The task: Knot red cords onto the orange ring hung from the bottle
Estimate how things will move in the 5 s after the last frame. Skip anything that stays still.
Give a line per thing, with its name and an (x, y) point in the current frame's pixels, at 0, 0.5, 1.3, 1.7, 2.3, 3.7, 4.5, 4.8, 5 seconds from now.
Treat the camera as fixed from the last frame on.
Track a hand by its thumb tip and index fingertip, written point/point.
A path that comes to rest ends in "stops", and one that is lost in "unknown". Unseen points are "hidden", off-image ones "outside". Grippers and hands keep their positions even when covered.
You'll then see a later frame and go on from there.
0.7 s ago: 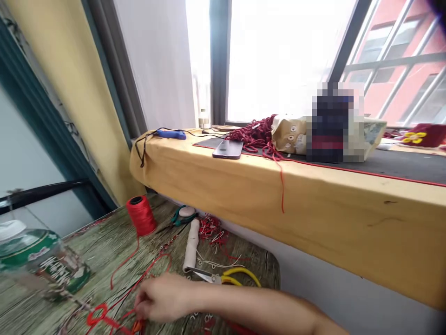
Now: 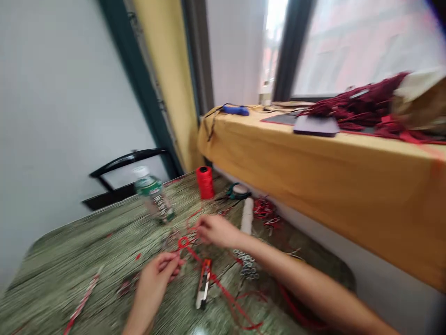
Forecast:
red knotting cord: (188, 247) (184, 251) (188, 255) stops
left hand: (181, 257)/(177, 261) (182, 260)/(182, 261) (188, 255)/(192, 255) (189, 257)/(191, 257) (187, 257)/(178, 258) (182, 254)/(179, 254) (221, 270)/(228, 267) (239, 271)/(245, 271) (236, 268)/(243, 270)
right hand: (198, 232)/(195, 235) (196, 244)/(196, 248) (193, 257)/(195, 264) (191, 260)/(194, 264) (193, 258)/(190, 247) (192, 239)/(196, 238) (194, 249)/(198, 244) (195, 246)/(199, 242) (196, 245)/(199, 242)

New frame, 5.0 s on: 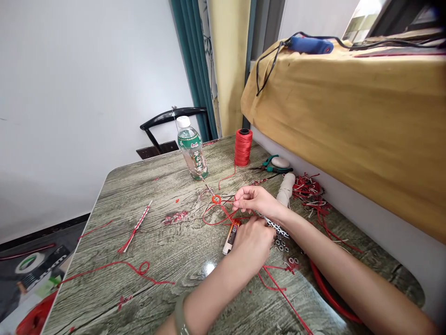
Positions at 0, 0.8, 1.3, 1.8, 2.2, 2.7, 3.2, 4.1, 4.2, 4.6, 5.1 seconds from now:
red knotting cord: (225, 210) (210, 206) (215, 207) (216, 207) (224, 206) (218, 206) (217, 207) (217, 210) stops
small silver bead: hidden (201, 199) (202, 200) (203, 200) (196, 198) (207, 202) (208, 203) (212, 205) (213, 206) (213, 207) (216, 202)
left hand: (272, 236)/(278, 241) (201, 202)/(200, 197) (203, 204)/(203, 197) (204, 204)/(204, 197) (195, 200)/(196, 193) (208, 206)/(208, 199) (208, 206)/(206, 200) (212, 208)/(211, 203) (212, 208)/(211, 203) (213, 210)/(211, 205) (210, 212)/(212, 200)
right hand: (235, 204)/(236, 203) (209, 206)/(219, 199) (218, 207)/(228, 199) (218, 204)/(221, 199) (223, 195)/(225, 196) (221, 201)/(220, 200) (222, 202)/(218, 205) (219, 206)/(216, 207) (218, 207)/(216, 207) (217, 213)/(208, 205) (220, 206)/(211, 200)

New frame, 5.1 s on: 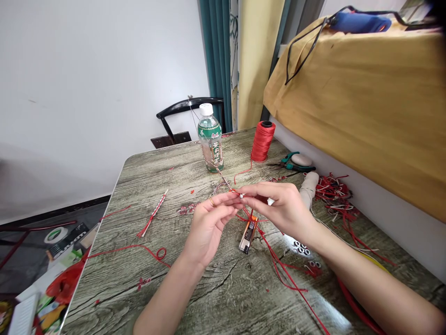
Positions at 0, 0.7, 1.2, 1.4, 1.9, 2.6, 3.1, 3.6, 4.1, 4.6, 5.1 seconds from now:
red knotting cord: (242, 206) (240, 207) (242, 204) (241, 204) (240, 202) (238, 201) (236, 203) (235, 207) (234, 212) (236, 218) (237, 211)
small silver bead: (242, 196) (240, 200) (244, 194) (242, 196) (243, 193) (239, 196) (241, 194) (237, 202) (235, 207) (236, 216) (238, 207)
left hand: (235, 206)/(237, 195) (235, 201)/(233, 198) (242, 206)/(240, 205) (241, 206)/(240, 197) (235, 203)/(231, 194) (238, 203)/(231, 197) (228, 198)/(228, 194) (234, 202)/(228, 200) (233, 205)/(225, 202) (237, 215)/(223, 208) (234, 212)/(228, 202)
right hand: (246, 201)/(237, 194) (244, 205)/(233, 198) (246, 199)/(239, 193) (246, 201)/(239, 196) (245, 198)/(239, 191) (241, 200)/(234, 195) (243, 198)/(235, 190) (241, 207)/(231, 199) (238, 213)/(229, 202) (239, 223)/(232, 216) (240, 212)/(235, 206)

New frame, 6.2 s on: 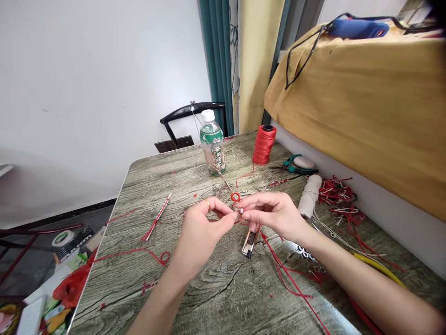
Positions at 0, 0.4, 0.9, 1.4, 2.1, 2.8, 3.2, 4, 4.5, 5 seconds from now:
red knotting cord: (238, 217) (241, 217) (240, 211) (245, 211) (241, 208) (235, 201) (238, 204) (242, 220) stops
small silver bead: (241, 210) (241, 213) (243, 208) (246, 201) (247, 199) (247, 200) (245, 202) (243, 212) (244, 213) (243, 219)
left hand: (235, 212)/(233, 216) (241, 215)/(234, 210) (235, 208)/(235, 206) (241, 261)/(246, 263) (233, 210)/(233, 208) (219, 199)/(216, 195) (226, 206)/(224, 202) (240, 217)/(231, 209) (240, 218)/(231, 207) (243, 219)/(229, 213)
right hand: (245, 218)/(237, 208) (245, 222)/(236, 210) (247, 212)/(240, 206) (248, 205)/(241, 200) (250, 203)/(244, 196) (250, 205)/(243, 198) (249, 208)/(241, 201) (248, 219)/(238, 209) (246, 219)/(238, 211) (246, 224)/(237, 219)

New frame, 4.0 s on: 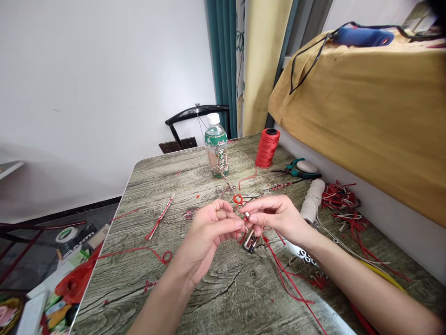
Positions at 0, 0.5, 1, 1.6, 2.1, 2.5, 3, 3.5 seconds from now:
red knotting cord: (245, 222) (245, 223) (245, 225) (244, 219) (245, 217) (246, 213) (247, 213) (257, 228)
left hand: (243, 219)/(235, 211) (243, 220)/(235, 209) (246, 221)/(233, 215) (243, 213)/(242, 210) (244, 214)/(237, 208) (239, 213)/(241, 207) (238, 213)/(240, 209) (255, 226)/(253, 222)
right hand: (251, 221)/(241, 212) (250, 221)/(241, 213) (249, 227)/(240, 221) (247, 215)/(240, 221) (247, 214)/(241, 223) (256, 198)/(249, 203) (262, 192)/(259, 195) (264, 230)/(265, 228)

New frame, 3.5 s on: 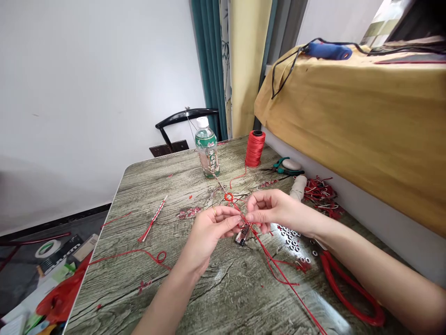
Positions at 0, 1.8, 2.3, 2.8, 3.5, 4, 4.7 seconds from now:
red knotting cord: (245, 221) (268, 255) (247, 238) (242, 242) (244, 224) stops
small silver bead: hidden (272, 249) (272, 249) hidden hidden hidden (249, 220)
right hand: (249, 220)/(251, 219) (290, 247)/(289, 255) (291, 223)/(288, 227) (290, 214)/(286, 212) (248, 228)/(249, 232) (250, 223)/(250, 229) (251, 222)/(252, 224)

